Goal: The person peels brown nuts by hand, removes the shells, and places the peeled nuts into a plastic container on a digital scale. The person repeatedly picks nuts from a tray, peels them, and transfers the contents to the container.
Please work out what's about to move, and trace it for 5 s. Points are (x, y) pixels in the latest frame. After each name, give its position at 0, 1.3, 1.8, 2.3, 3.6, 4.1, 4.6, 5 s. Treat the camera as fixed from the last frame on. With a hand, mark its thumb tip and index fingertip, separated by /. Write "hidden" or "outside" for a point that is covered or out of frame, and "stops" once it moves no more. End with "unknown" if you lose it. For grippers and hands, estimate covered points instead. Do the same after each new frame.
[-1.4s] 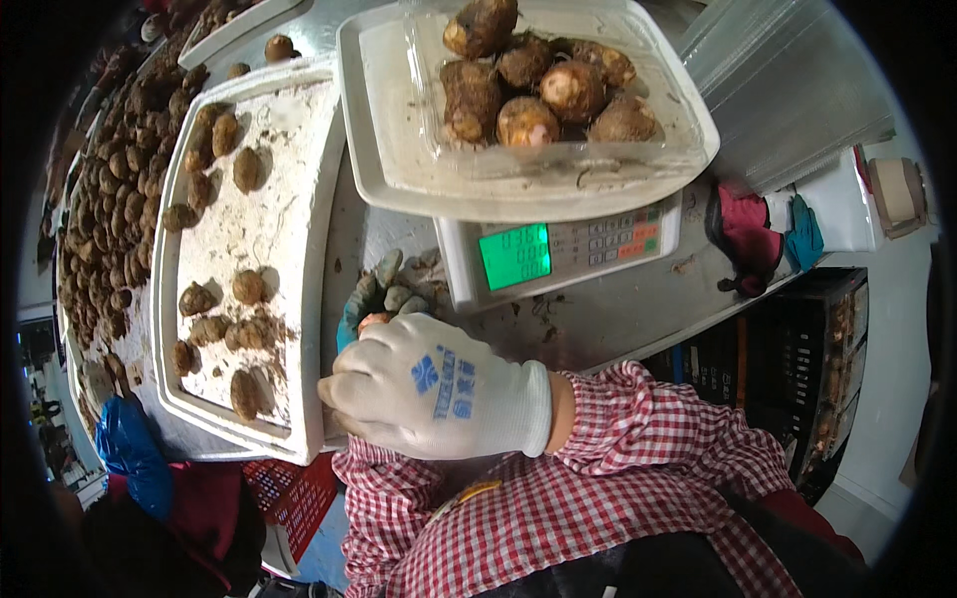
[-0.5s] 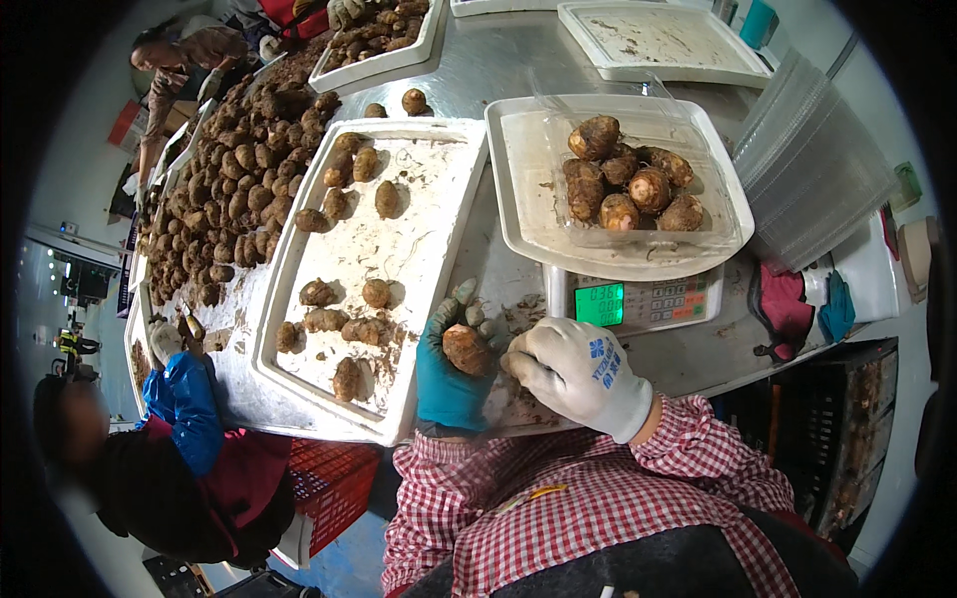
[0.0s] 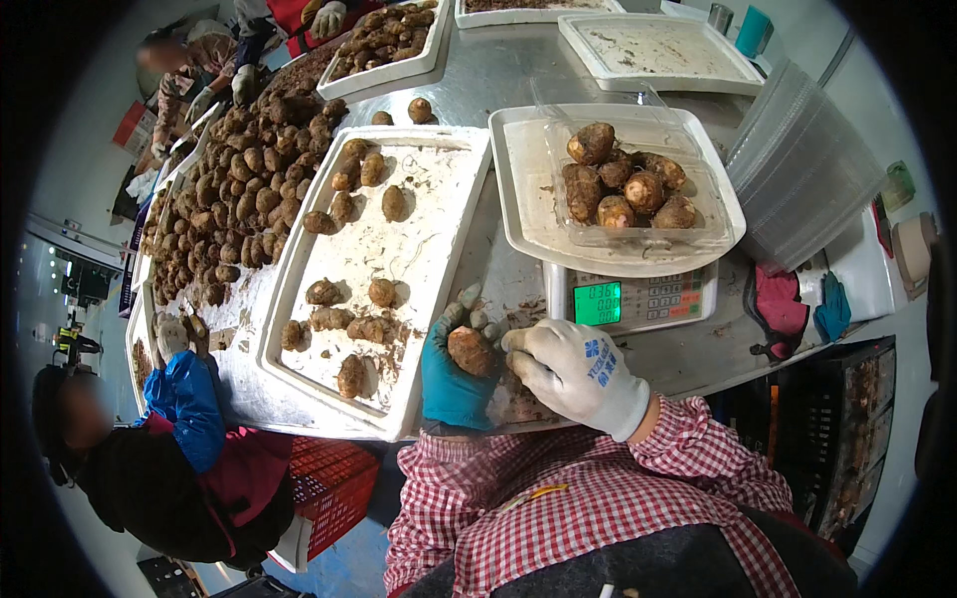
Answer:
small blue-handled knife: hidden (539, 331) (544, 323) (516, 331) (509, 330) (506, 357) (507, 355) (488, 337)
plump brown taro: (471, 351) (504, 320) (478, 336) (487, 339) (478, 356) (484, 357) (488, 360) (463, 353)
left hand: (451, 307)/(475, 286) (470, 296)/(501, 273) (451, 318)/(491, 308) (459, 322)/(497, 329) (465, 328)/(494, 341) (467, 334)/(481, 349) (460, 333)/(485, 350) (436, 325)/(474, 345)
right hand: (514, 362)/(518, 349) (512, 348)/(520, 298) (532, 326)/(544, 321) (495, 336)/(505, 334) (496, 348)/(498, 346) (497, 374)/(498, 359) (495, 365)/(505, 363) (492, 340)/(497, 335)

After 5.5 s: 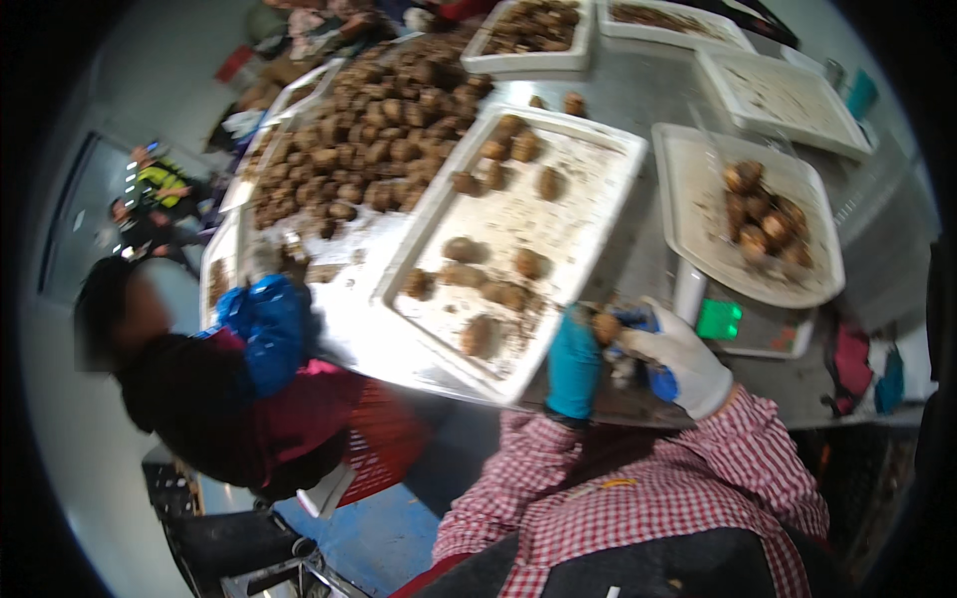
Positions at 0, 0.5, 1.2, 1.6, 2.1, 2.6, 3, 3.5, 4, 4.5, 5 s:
small blue-handled knife: (634, 317) (649, 314) (643, 346) (637, 333) (628, 314) (617, 294) (625, 314) (667, 309) (643, 328) (619, 347) (640, 328)
plump brown taro: (604, 326) (621, 321) (616, 343) (591, 337) (556, 329) (514, 318) (579, 351) (620, 366) (703, 287) (764, 215) (764, 215)
dark taro with a cut tip: (462, 250) (462, 250) (462, 250) (462, 250) (467, 247) (541, 274) (605, 308) (641, 308) (725, 243) (782, 191) (782, 191)
oval brown taro: (465, 182) (465, 182) (465, 182) (465, 182) (465, 182) (465, 182) (465, 182) (465, 182) (465, 182) (465, 182) (534, 212)
left hand: (578, 310)/(594, 315) (593, 295)/(605, 305) (601, 308)/(603, 337) (511, 263)/(526, 288) (471, 248)/(461, 240) (521, 259)/(543, 268) (576, 316)/(607, 305) (638, 305)/(637, 281) (749, 180)/(725, 139) (457, 196)/(462, 153) (544, 232)/(541, 189)
right hand: (626, 333)/(615, 321) (637, 329)/(636, 318) (634, 354)/(634, 343) (642, 330)/(651, 327) (631, 327)/(617, 308) (612, 297)/(611, 279) (633, 328)/(641, 317) (658, 315)/(659, 314) (674, 347)/(665, 325) (627, 356)/(607, 338) (632, 328)/(622, 311)

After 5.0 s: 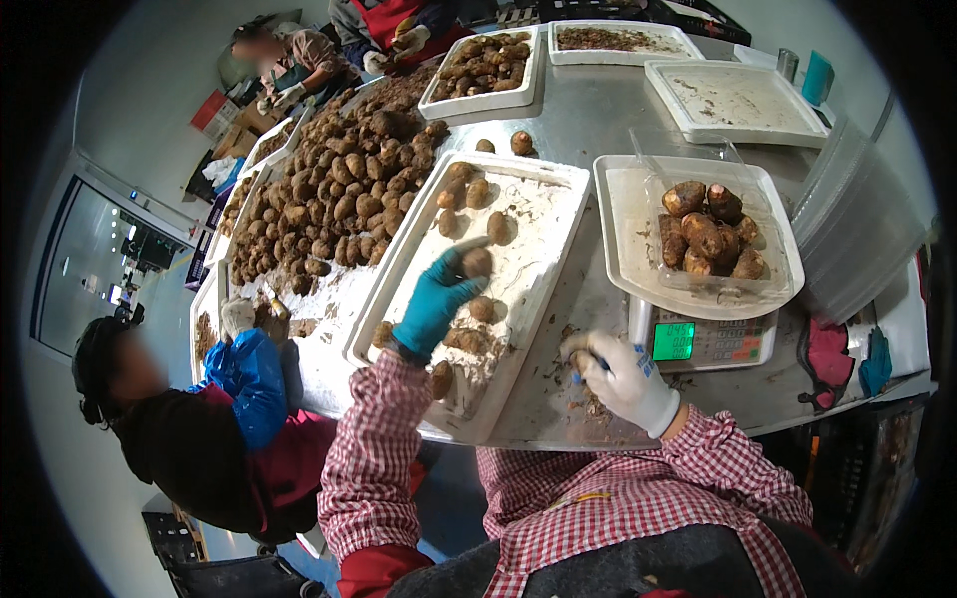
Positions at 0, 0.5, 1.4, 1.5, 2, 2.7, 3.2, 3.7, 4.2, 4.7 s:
small blue-handled knife: (589, 360) hidden hidden hidden (619, 350) (646, 355) hidden hidden hidden (608, 384)
oval brown taro: (477, 263) (558, 350) (553, 353) (553, 353) (550, 354) (602, 379) (671, 324) (738, 258) stops
small brown taro: (447, 221) (447, 221) (515, 278) (524, 286) (573, 330) (603, 337) (746, 219) (745, 228) stops
left hand: (488, 281)/(484, 240) (559, 371)/(551, 296) (442, 225)/(426, 218) (450, 221)/(439, 222) (555, 306)/(578, 320) (613, 327)/(618, 317) (738, 222)/(724, 204) (519, 320)/(525, 307) (555, 346)/(558, 326) (482, 390)/(476, 368)
right hand: (581, 361)/(570, 346) (568, 377)/(568, 315) (565, 411)/(569, 401) (565, 406)/(563, 394) (600, 367)/(615, 306) (633, 355)/(637, 353) (642, 380)/(643, 372) (574, 419)/(569, 407) (602, 401)/(586, 384) (600, 391)/(589, 374)

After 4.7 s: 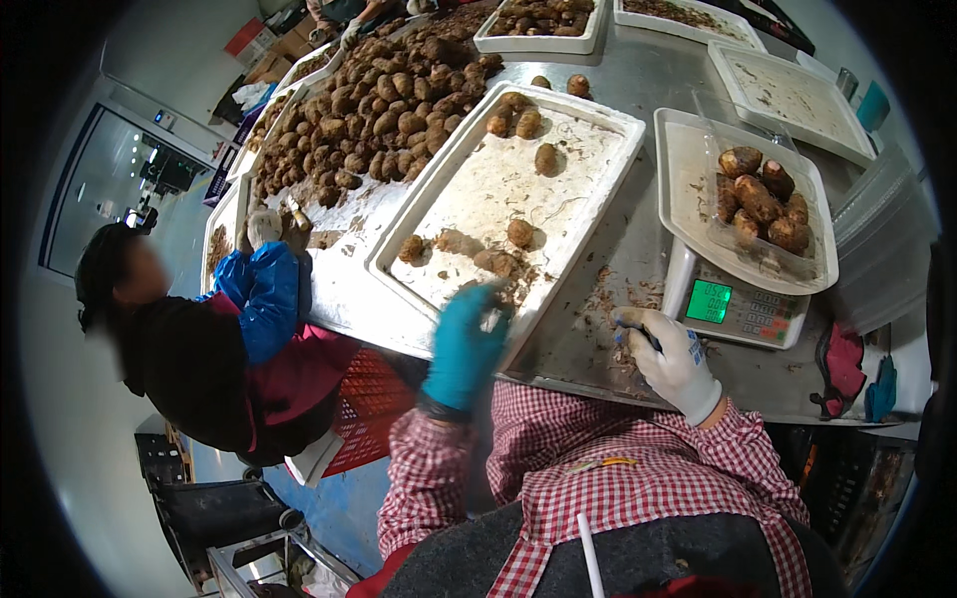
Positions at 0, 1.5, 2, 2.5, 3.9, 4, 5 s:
small blue-handled knife: (641, 332) hidden (639, 316) (603, 307) hidden hidden (821, 228)
elongated brown taro: hidden (604, 322) (603, 318) (464, 286) (628, 333) (636, 334) (620, 290)
small round brown taro: (411, 248) (411, 248) (411, 248) (411, 248) (656, 296) (666, 297) (632, 238)
left hand: (511, 315)/(510, 290) (588, 306)/(603, 312) (580, 307)/(600, 308) (445, 251)/(466, 263) (653, 287)/(659, 276) (658, 289)/(663, 278) (613, 229)/(627, 229)
right hand: (632, 337)/(624, 318) (626, 312)/(629, 301) (624, 311)/(637, 317) (612, 314)/(598, 306) (664, 299)/(669, 306) (666, 301)/(669, 310) (807, 224)/(809, 201)

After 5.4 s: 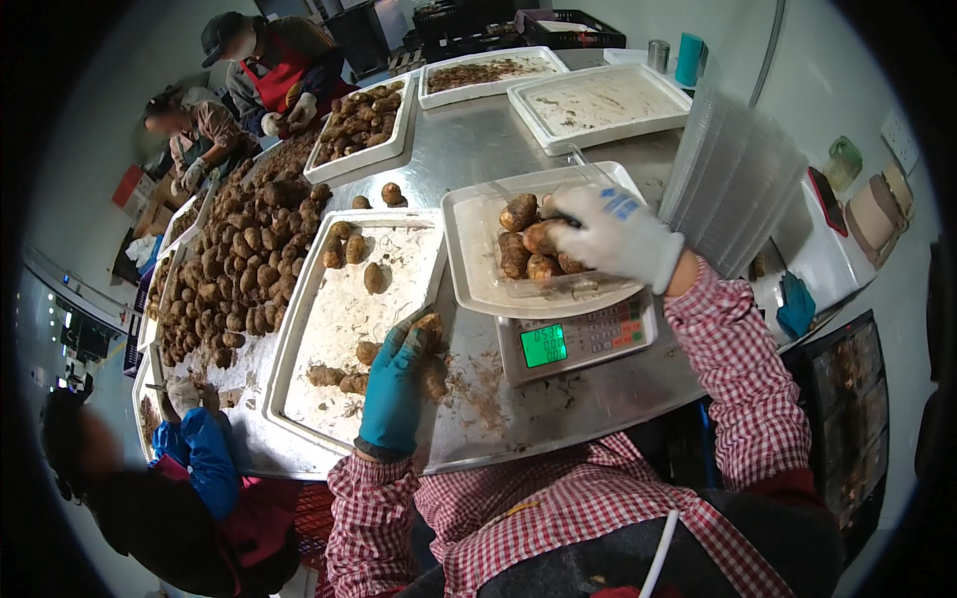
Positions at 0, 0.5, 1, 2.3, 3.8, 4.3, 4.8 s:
small blue-handled knife: (602, 212) (589, 191) (579, 159) (577, 199) (560, 175) (516, 261) (469, 352)
dark taro with a cut tip: (563, 205) (567, 201) (568, 178) (534, 222) (544, 209) (524, 225) (463, 390)
elongated brown taro: (434, 383) (440, 385) (451, 322) hidden (453, 356) (423, 401) (457, 426)
small round brown taro: (428, 329) (436, 336) (449, 259) hidden hidden hidden hidden
left hand: (410, 333)/(428, 315) (417, 338)/(439, 328) (441, 255)/(449, 238) (461, 303)/(448, 254) (419, 336)/(439, 315) (390, 373)/(418, 367) (438, 384)/(456, 388)
right hand: (554, 229)/(556, 214) (567, 199)/(566, 189) (562, 173)/(561, 173) (546, 219)/(535, 215) (550, 189)/(535, 190) (543, 257)/(520, 194) (458, 362)/(453, 357)

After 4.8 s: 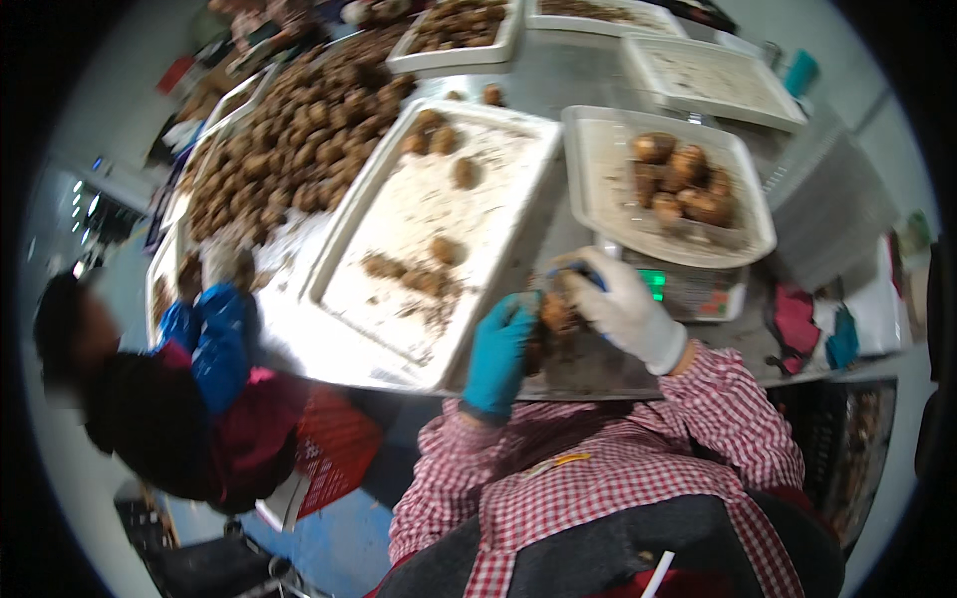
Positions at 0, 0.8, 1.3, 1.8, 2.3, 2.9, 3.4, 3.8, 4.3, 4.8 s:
small blue-handled knife: (580, 271) hidden hidden hidden hidden hidden hidden (715, 127) (746, 190) (749, 213)
dark taro with a cut tip: (558, 311) (552, 334) (549, 337) hidden hidden (523, 294) (509, 242) (559, 214) hidden hidden
rough brown taro: (426, 281) (424, 281) (423, 281) (491, 275) (642, 179) (664, 186) stops
clear plastic clamshell container: (683, 191) (683, 191) (683, 191) (683, 191) (683, 191) (683, 191) (683, 191) (654, 195) (672, 193) (664, 192)
left hand: (527, 298)/(541, 308) (454, 259)/(447, 238) (419, 294)/(415, 272) (470, 284)/(475, 285) (627, 193)/(630, 159) (537, 308)/(524, 265) (500, 215)/(507, 209) (536, 189)/(558, 190) (610, 193)/(603, 208) (608, 203)/(610, 223)
right hand: (568, 278)/(557, 272) (535, 288)/(519, 302) (534, 297)/(517, 303) (505, 282)/(494, 257) (556, 334)/(548, 316) (545, 302)/(536, 265) (580, 329)/(592, 342) (722, 119)/(715, 126) (755, 216)/(745, 174) (741, 225)/(724, 203)

